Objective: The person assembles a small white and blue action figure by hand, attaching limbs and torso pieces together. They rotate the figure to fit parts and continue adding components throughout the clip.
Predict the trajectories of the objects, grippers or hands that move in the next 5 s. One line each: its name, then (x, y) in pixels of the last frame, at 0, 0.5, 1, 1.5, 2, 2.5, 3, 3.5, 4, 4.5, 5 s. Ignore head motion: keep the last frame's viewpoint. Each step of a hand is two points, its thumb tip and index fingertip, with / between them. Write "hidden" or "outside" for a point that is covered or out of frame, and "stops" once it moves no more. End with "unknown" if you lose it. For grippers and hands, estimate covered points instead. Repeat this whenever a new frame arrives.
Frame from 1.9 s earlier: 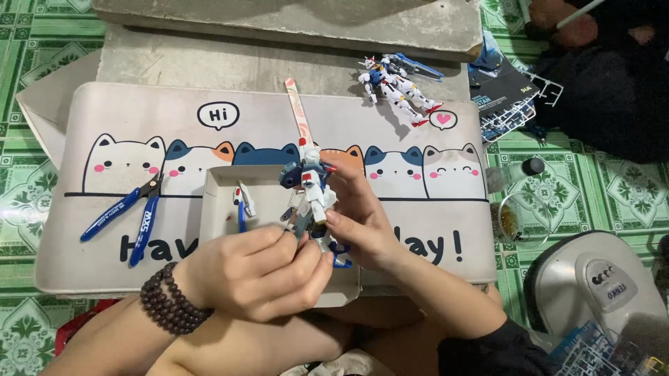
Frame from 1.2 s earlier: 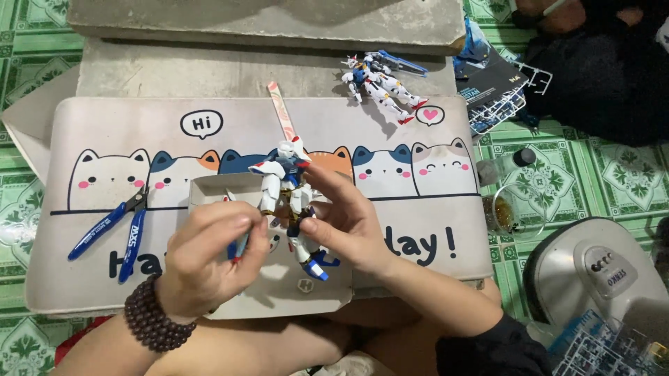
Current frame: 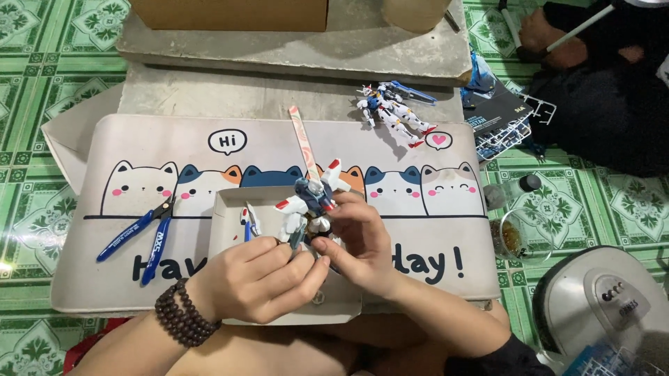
white and blue partly assembled robot figure: (311, 212) (318, 197) (304, 211) (291, 230) (305, 231) (300, 233) (298, 241) (295, 248) (296, 257) (288, 244) (293, 259)
slim gray-blue model part with white tip: (298, 235) (268, 205) (242, 179) hidden hidden hidden hidden hidden hidden hidden hidden
left hand: (313, 265)/(325, 260) (295, 251)/(312, 243) (226, 207)/(251, 164) (289, 256)/(284, 193) (298, 248)/(298, 224) (292, 249)/(301, 229) (295, 261)/(304, 233) (286, 267)/(297, 239) (276, 275)/(288, 254) (268, 271)/(294, 237) (285, 270)/(283, 255)
right hand: (319, 246)/(333, 215) (322, 229)/(337, 189) (316, 241)/(337, 193) (310, 250)/(321, 185) (304, 255)/(320, 189) (302, 261)/(315, 200) (305, 268)/(315, 230) (316, 256)/(320, 251) (312, 255)/(313, 252) (297, 252)/(293, 229) (294, 261)/(291, 240)

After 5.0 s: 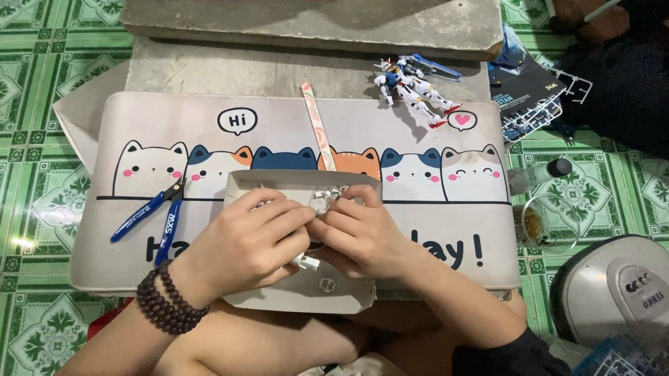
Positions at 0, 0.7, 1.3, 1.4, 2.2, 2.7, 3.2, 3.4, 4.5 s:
white and blue partly assembled robot figure: (308, 242) (310, 233) (311, 234) (311, 230) (313, 210) (306, 223) (308, 230) (312, 235) (312, 225)
left hand: (299, 254)/(297, 239) (309, 238)/(313, 227) (310, 232)/(319, 224) (312, 233)/(322, 220) (295, 216)/(308, 173) (269, 245)/(299, 149) (285, 255)/(314, 159) (297, 261)/(327, 172) (296, 247)/(325, 154)
right hand: (309, 244)/(306, 223) (322, 249)/(320, 212) (324, 257)/(323, 214) (329, 255)/(328, 211) (349, 213)/(335, 194) (324, 255)/(322, 219) (322, 258)/(326, 225) (319, 260)/(323, 229) (320, 255)/(319, 219)

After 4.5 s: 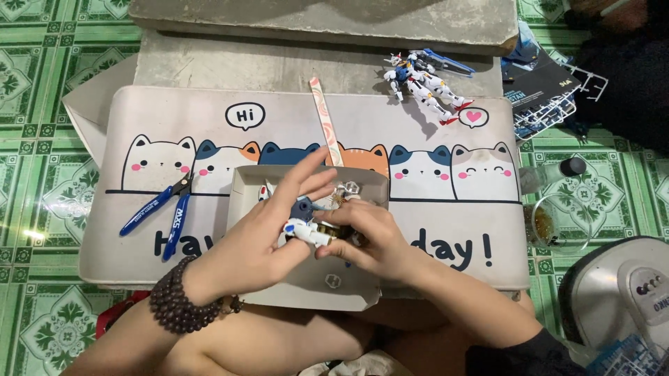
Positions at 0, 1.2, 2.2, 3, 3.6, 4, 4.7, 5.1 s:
white and blue partly assembled robot figure: (311, 226) (318, 222) (331, 219) (309, 215) (320, 214) (321, 215) (319, 234) (305, 236)
left hand: (294, 248)/(324, 152) (307, 235)/(321, 161) (310, 223)/(335, 198) (285, 184)/(309, 178) (294, 236)/(313, 168) (290, 216)/(305, 158) (310, 224)/(315, 201) (295, 198)/(304, 200)
right hand: (320, 256)/(319, 219) (320, 252)/(322, 226) (341, 233)/(324, 207) (325, 237)/(311, 206) (336, 236)/(314, 223) (340, 227)/(320, 239) (344, 250)/(320, 256) (345, 223)/(330, 237)

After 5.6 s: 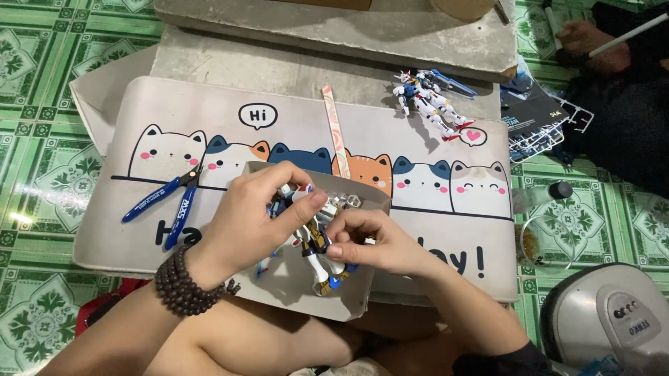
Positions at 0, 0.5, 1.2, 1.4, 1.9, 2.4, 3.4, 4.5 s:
white and blue partly assembled robot figure: (310, 228) (304, 221) (314, 201) (316, 195) (313, 192) (308, 197) (319, 212) (324, 223)
slim gray-blue model part with white tip: hidden hidden hidden hidden (385, 206) (362, 213) hidden hidden
left hand: (325, 196)/(311, 195) (319, 198)/(305, 191) (306, 211)/(310, 170) (307, 224)/(314, 168) (289, 205)/(298, 155) (288, 203)/(300, 163) (297, 217)/(316, 175) (284, 234)/(323, 184)
right hand: (330, 253)/(330, 245) (314, 262)/(321, 227) (329, 236)/(328, 226) (330, 236)/(333, 226) (393, 229)/(372, 176) (358, 207)/(348, 171) (353, 211)/(343, 185) (356, 223)/(346, 204)

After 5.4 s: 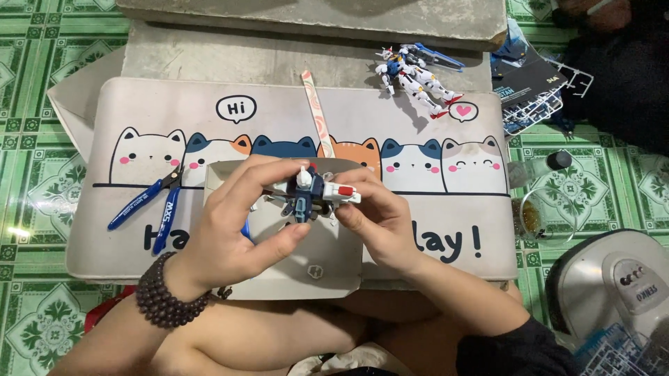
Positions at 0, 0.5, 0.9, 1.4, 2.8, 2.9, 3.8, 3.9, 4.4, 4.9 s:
white and blue partly assembled robot figure: (311, 194) (311, 191) (309, 190) (310, 190) (313, 190) (315, 189) (285, 192) (285, 192) (303, 175) (318, 166)
slim gray-blue model part with white tip: hidden hidden hidden hidden (333, 225) (333, 226) (302, 234) (307, 234) (314, 209) hidden
left hand: (301, 230)/(303, 167) (308, 228)/(262, 137) (302, 226)/(265, 133) (306, 230)/(273, 137) (290, 192)/(302, 145) (300, 203)/(305, 146) (266, 210)/(293, 128) (270, 211)/(296, 129) (293, 190)/(283, 123) (305, 186)/(309, 181)
right hand: (339, 213)/(332, 195) (341, 209)/(336, 194) (340, 209)/(337, 194) (338, 210)/(335, 197) (334, 205)/(340, 195) (333, 207)/(339, 195) (316, 247)/(307, 177) (321, 244)/(309, 174) (322, 222)/(323, 157) (328, 207)/(350, 143)

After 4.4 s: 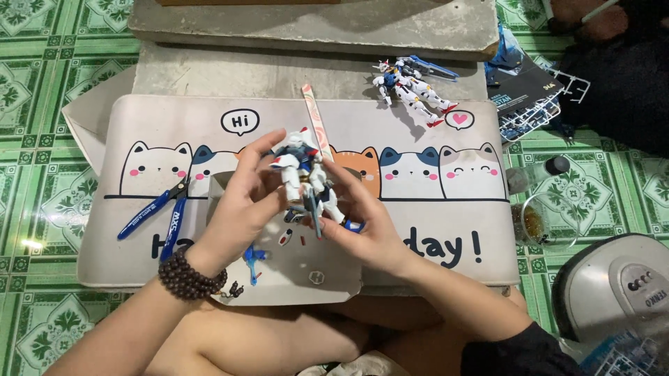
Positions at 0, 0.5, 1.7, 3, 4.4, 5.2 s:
white and blue partly assembled robot figure: (304, 182) (318, 173) (315, 179) (314, 191) (316, 184) (323, 190)
slim gray-blue model part with white tip: (315, 214) hidden hidden (318, 235) (300, 213) (314, 234)
left hand: (295, 196)/(285, 133) (306, 192)/(310, 188) (297, 196)/(268, 136) (314, 219)/(285, 150) (299, 201)/(271, 132) (308, 216)/(300, 150)
right hand: (323, 226)/(324, 165) (329, 212)/(348, 152) (322, 219)/(337, 170) (329, 220)/(329, 190) (338, 217)/(332, 179) (333, 223)/(339, 187)

